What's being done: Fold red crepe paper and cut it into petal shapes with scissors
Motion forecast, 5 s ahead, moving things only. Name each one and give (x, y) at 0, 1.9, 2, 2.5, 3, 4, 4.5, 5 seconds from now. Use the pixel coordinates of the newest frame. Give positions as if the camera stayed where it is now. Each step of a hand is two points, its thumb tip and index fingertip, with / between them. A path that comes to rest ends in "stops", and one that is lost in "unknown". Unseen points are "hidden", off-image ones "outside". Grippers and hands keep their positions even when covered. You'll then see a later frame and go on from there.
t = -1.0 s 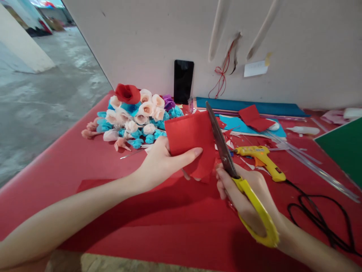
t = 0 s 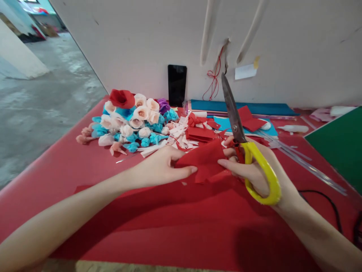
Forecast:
yellow-handled scissors: (242, 144) hidden (248, 151) (252, 153) (259, 145) (223, 181) (223, 180) (225, 174)
red crepe paper petal stack: (204, 162) (206, 177) (206, 177) (204, 177) (200, 165) (178, 137) (182, 141) (179, 140)
left hand: (197, 170)/(184, 180) (206, 178)/(191, 197) (204, 178)/(191, 195) (207, 179)/(197, 193) (205, 170)/(201, 183) (188, 146)/(190, 163) (191, 151)/(193, 162) (189, 148)/(191, 163)

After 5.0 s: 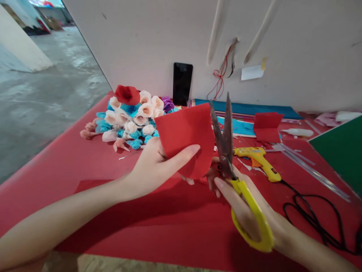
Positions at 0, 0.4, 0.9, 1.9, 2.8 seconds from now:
yellow-handled scissors: (230, 175) (225, 181) (227, 180) (252, 149) hidden
red crepe paper petal stack: (187, 138) (184, 135) (190, 141) (201, 157) hidden
left hand: (197, 147)/(198, 162) (195, 145)/(193, 159) (199, 150)/(200, 164) (206, 164)/(207, 170) (197, 153)/(199, 125)
right hand: (215, 177)/(208, 168) (213, 184)/(205, 179) (214, 177)/(207, 181) (224, 159)/(225, 149) unknown

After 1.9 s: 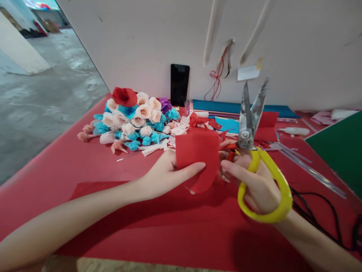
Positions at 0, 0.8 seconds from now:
left hand: (202, 164)/(204, 171) (194, 154)/(195, 126)

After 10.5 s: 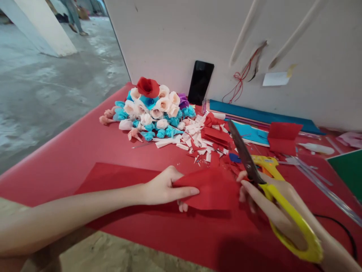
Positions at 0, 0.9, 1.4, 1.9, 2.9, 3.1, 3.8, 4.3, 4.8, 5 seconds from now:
red crepe paper petal stack: (206, 189) (202, 224) (199, 181) (159, 155) (155, 155) stops
left hand: (198, 190)/(186, 210) (193, 230)/(200, 227) (187, 148)/(198, 161) (158, 147)/(138, 146) unknown

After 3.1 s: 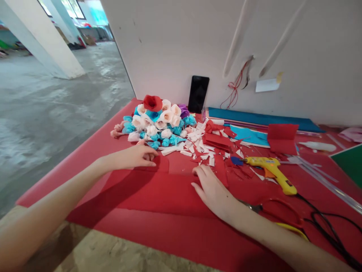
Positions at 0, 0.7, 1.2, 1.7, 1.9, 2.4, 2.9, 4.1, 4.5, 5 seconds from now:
folded red crepe paper rectangle: (218, 141) (218, 141) (218, 141) (213, 141) (211, 141) (223, 155) (222, 168) (226, 194) (223, 193) (220, 197)
left hand: (156, 163)/(156, 160) (158, 178)/(164, 171) (158, 178)/(163, 173) (158, 177)/(164, 171) (159, 177)/(164, 172) (184, 166)/(192, 160) (209, 164)/(200, 179) (201, 177)/(209, 197) (201, 176)/(206, 199) (197, 181)/(199, 203)
right hand: (197, 181)/(193, 177) (247, 215)/(246, 194) (245, 173)/(239, 171) unknown

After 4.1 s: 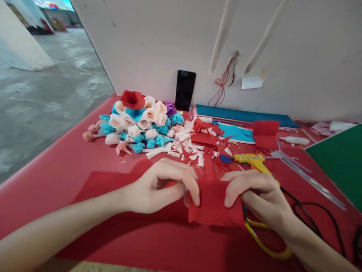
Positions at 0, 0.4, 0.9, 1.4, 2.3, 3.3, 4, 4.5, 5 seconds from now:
folded red crepe paper rectangle: (214, 202) (212, 202) (209, 206) (208, 209) (212, 181) (213, 200) (206, 195) (209, 193) (212, 201)
left hand: (187, 185)/(196, 211) (187, 184)/(192, 214) (182, 192)/(185, 218) (201, 203)/(193, 217) (201, 182)/(200, 194) (205, 194)/(192, 204) (204, 194)/(192, 201) (205, 190)/(199, 200) (210, 199)/(200, 214)
right hand: (230, 188)/(226, 212) (232, 188)/(230, 217) (235, 199)/(228, 221) (218, 204)/(209, 215) (220, 169)/(223, 178) (222, 191)/(229, 199) unknown

